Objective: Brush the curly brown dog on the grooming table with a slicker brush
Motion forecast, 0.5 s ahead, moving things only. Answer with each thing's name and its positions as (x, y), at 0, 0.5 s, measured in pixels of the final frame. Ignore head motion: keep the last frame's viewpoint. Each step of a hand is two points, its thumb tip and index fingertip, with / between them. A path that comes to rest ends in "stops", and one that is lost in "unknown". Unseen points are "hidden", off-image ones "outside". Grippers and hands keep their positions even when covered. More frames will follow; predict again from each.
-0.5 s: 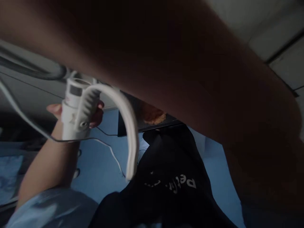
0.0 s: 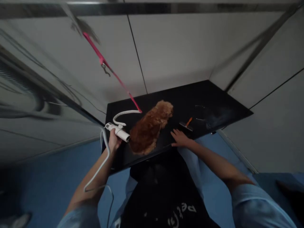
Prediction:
white hair dryer with curved holder: (119, 132) (124, 125)
right hand: (170, 143)/(168, 132) (176, 146)/(173, 142)

